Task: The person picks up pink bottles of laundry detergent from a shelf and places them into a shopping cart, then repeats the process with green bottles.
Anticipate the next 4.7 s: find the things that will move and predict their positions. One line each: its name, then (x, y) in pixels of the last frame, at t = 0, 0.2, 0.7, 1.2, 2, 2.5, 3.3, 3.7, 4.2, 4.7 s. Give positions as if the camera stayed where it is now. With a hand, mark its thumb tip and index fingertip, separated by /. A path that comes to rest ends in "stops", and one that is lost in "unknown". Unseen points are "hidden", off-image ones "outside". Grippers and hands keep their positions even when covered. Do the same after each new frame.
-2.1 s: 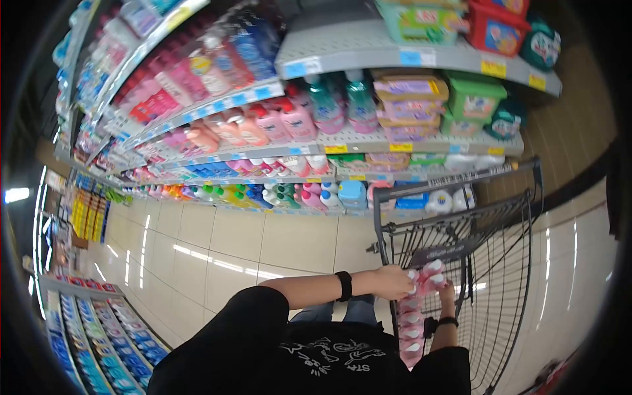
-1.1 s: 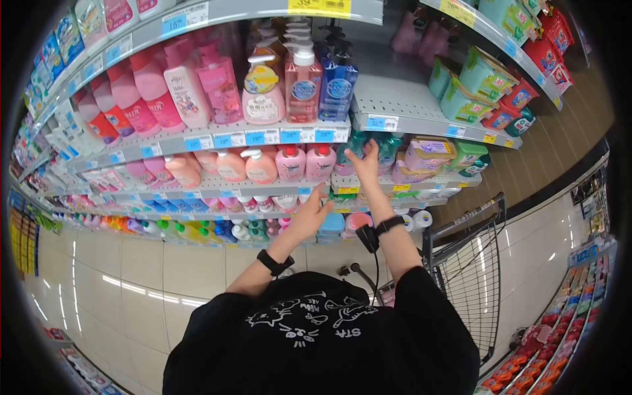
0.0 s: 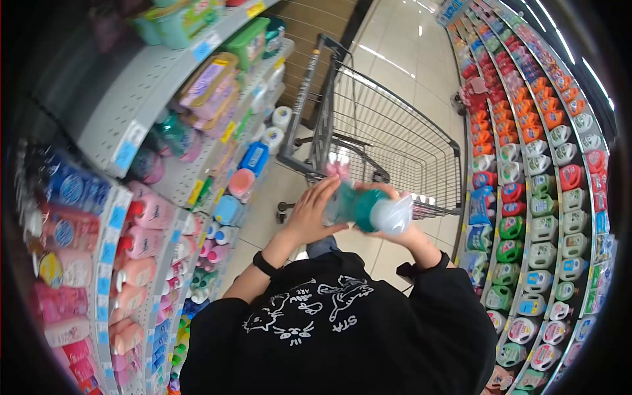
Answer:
green and pink detergent bottle: (363, 207) (407, 161) (373, 153) (362, 165) stops
green and pink detergent bottle: (178, 135) (178, 135) (178, 135) (178, 135) (174, 131) (189, 150) (423, 146) (405, 146) (375, 165) (367, 173)
left hand: (344, 226)/(337, 184) (364, 200)/(363, 182) (373, 182)/(358, 181) (368, 180)/(359, 179) (185, 133)/(159, 137) (203, 150)/(177, 145) (423, 149)/(414, 118) (361, 179)/(353, 168) (359, 180)/(353, 173) (363, 177)/(361, 171)
right hand: (358, 233)/(366, 186) (404, 175)/(416, 144) (372, 160)/(374, 144) (361, 173)/(363, 159) (359, 146)/(362, 134) (320, 204)/(322, 188) (416, 155)/(415, 133) (399, 144)/(406, 138) (371, 172)/(378, 160) (369, 182)/(374, 169)

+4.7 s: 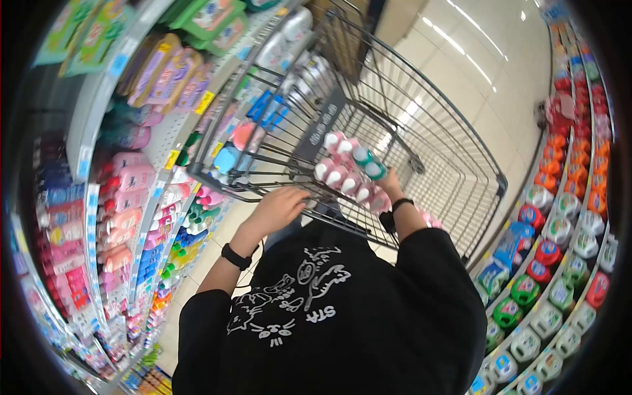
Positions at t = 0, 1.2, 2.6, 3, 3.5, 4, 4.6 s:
green and pink detergent bottle: (133, 114) (139, 108) (445, 193) (402, 182) (390, 184) (384, 178) (390, 143)
left hand: (304, 205)/(307, 195) (133, 97)/(120, 105) (407, 201)/(404, 180) (303, 238)/(299, 220) (288, 208)/(262, 190) (285, 195)/(253, 183) (165, 167)/(157, 165)
right hand: (372, 181)/(387, 166) (192, 229)/(190, 210) (437, 208)/(460, 178) (405, 195)/(414, 173) (394, 196)/(394, 178) (388, 188)/(391, 169) (333, 198)/(343, 183)

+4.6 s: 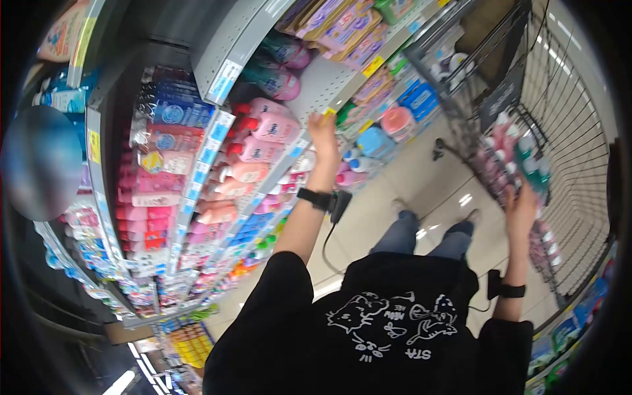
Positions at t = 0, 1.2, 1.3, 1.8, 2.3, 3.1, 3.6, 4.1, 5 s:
green and pink detergent bottle: (541, 176) (541, 176) (541, 176) (541, 176) (535, 134) (526, 114) stops
green and pink detergent bottle: (271, 79) (297, 103) (315, 113) (539, 152) (528, 151) (538, 155) (540, 150) (567, 143) (530, 103)
left hand: (333, 114)/(316, 113) (297, 96)/(269, 89) (312, 114)/(287, 96) (562, 162)/(548, 111) (545, 158)/(528, 123) (552, 166)/(536, 131) (556, 161)/(537, 128) (560, 172)/(548, 138) (554, 174)/(558, 154)
right hand: (509, 191)/(521, 176) (496, 203)/(520, 183) (511, 215)/(534, 198) (596, 157)/(597, 143) (531, 141)/(537, 129) (524, 122)/(530, 110) (557, 157)/(559, 127) (564, 148)/(572, 126) (538, 130)/(542, 124)

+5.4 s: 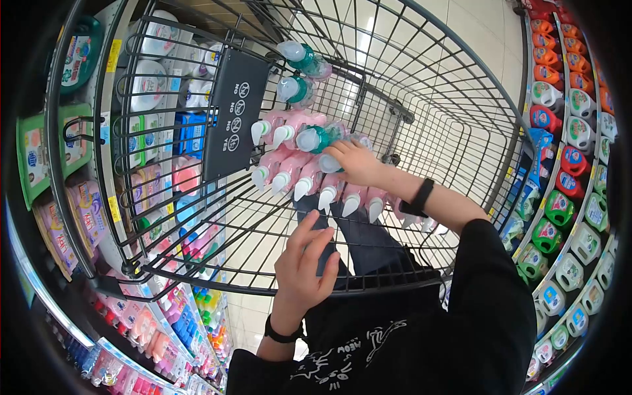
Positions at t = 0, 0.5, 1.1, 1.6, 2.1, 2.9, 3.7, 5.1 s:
green and pink detergent bottle: (319, 138) (319, 138) (319, 138) (319, 139) (362, 126) (354, 71) (348, 73) (348, 73)
green and pink detergent bottle: (341, 158) (380, 136) (322, 94) stops
green and pink detergent bottle: hidden hidden hidden hidden hidden hidden (80, 282) (142, 344)
left hand: (334, 252)/(329, 231) (337, 253)/(336, 235) (338, 251)/(335, 232) (340, 251)/(335, 229) (340, 250)/(336, 229) (337, 275)/(341, 264) (92, 288)/(97, 282) (140, 353)/(132, 340)
right hand: (342, 175)/(326, 152) (380, 147)/(380, 124) (320, 106)/(319, 82) (332, 157)/(328, 122) (355, 141)/(363, 108) (340, 83)/(360, 71) (212, 348)/(198, 342) (255, 355)/(233, 346)

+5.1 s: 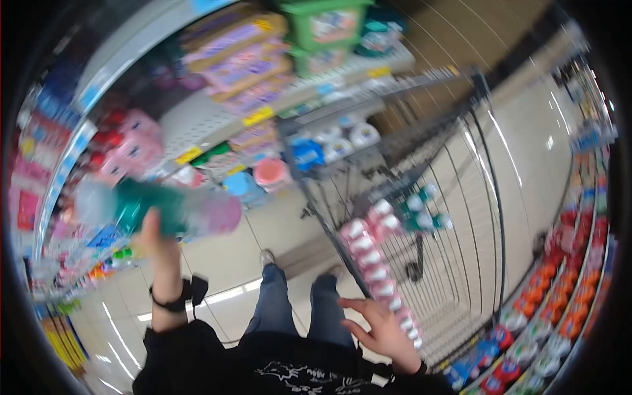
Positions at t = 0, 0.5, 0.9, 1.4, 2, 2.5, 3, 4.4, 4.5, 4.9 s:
green and pink detergent bottle: (163, 208) (466, 308) (439, 257) (420, 245) (424, 240) stops
green and pink detergent bottle: (186, 73) (186, 73) (186, 73) (186, 73) (186, 73) (186, 73) (182, 66) (470, 287) (462, 271) (453, 257)
left hand: (155, 211)/(146, 188) (460, 306)/(479, 285) (394, 290)/(401, 269) (391, 285)/(396, 272) (370, 300)/(379, 288) (172, 65)/(163, 67) (183, 47)/(159, 44) (395, 308)/(401, 292) stops
right hand: (344, 323)/(344, 302) (446, 324)/(479, 278) (427, 265)/(444, 251) (410, 246)/(426, 240) (413, 251)/(420, 245) (313, 287)/(314, 276) (228, 236)/(230, 220) (457, 293)/(480, 276) (451, 277)/(471, 263) (449, 247)/(456, 262)

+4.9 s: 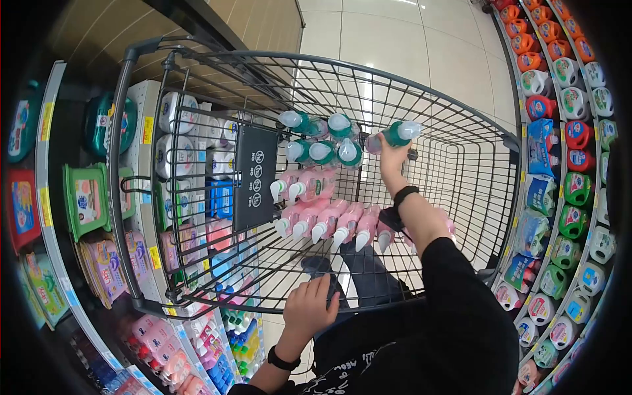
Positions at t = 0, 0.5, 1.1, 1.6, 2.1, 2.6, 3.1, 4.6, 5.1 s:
green and pink detergent bottle: (394, 136) (375, 132) stops
green and pink detergent bottle: hidden hidden hidden (117, 311) (116, 305) (115, 299) (114, 294) outside (404, 206)
left hand: (336, 294)/(328, 276) (336, 295)/(331, 277) (247, 337)/(246, 332) (157, 312)/(150, 311) (159, 314)/(150, 311) (163, 311)/(154, 310) (166, 311)/(154, 311) outside (269, 288)/(260, 279)
right hand: (379, 134)/(406, 133) (362, 136)/(388, 132) (283, 331)/(278, 315) (158, 323)/(148, 317) (113, 300)/(104, 290) (116, 296)/(104, 286) (118, 294)/(104, 283) outside (396, 223)/(406, 184)

